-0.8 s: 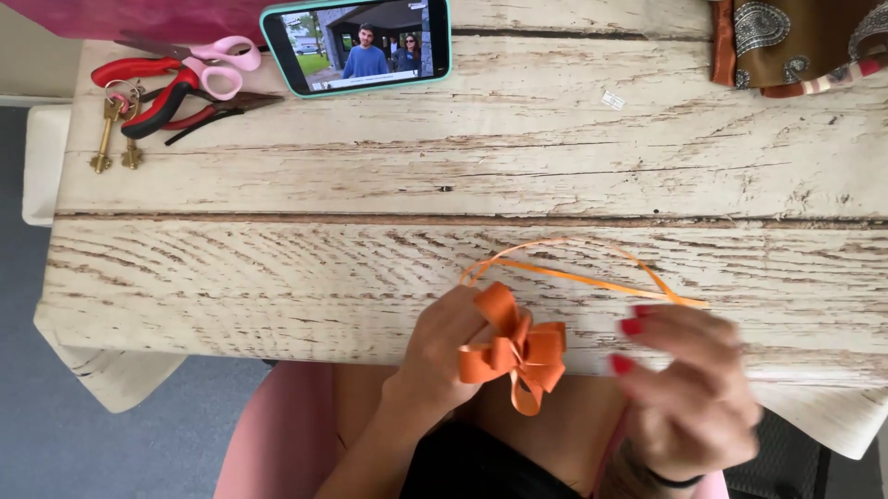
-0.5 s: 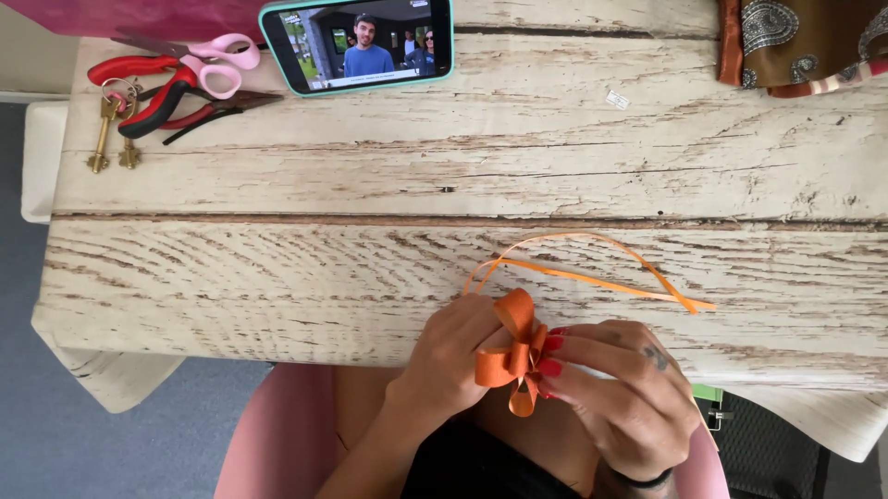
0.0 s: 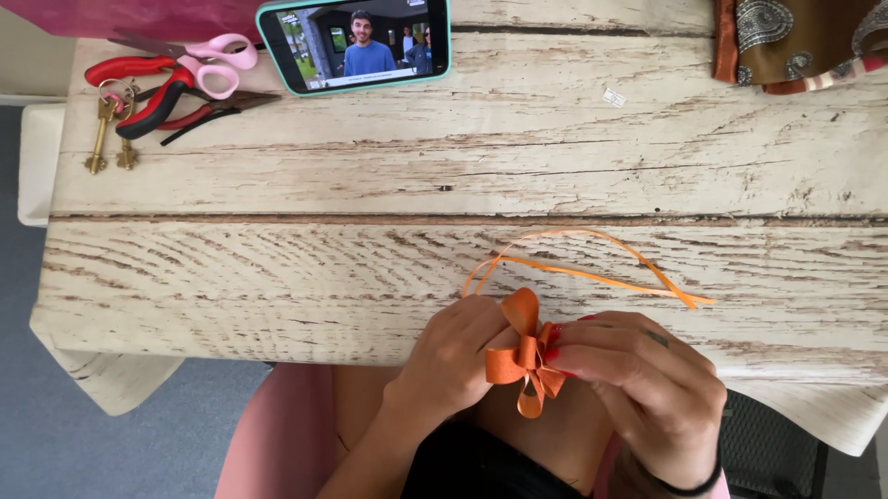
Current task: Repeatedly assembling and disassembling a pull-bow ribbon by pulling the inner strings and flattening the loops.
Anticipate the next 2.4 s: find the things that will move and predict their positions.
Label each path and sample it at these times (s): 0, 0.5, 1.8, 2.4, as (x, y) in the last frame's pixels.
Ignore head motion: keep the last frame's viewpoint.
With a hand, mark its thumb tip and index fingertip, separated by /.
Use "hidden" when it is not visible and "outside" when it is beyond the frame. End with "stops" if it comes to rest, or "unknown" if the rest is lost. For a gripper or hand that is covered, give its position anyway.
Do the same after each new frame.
orange pull-bow ribbon: (527, 355) (653, 429) (512, 362) (537, 361)
left hand: (519, 325)/(502, 352) (549, 338)/(550, 342) (512, 338)/(510, 338) (532, 334)/(508, 355)
right hand: (580, 357)/(553, 357) (796, 489)/(761, 480) (611, 370)/(594, 346) (580, 389)/(570, 378)

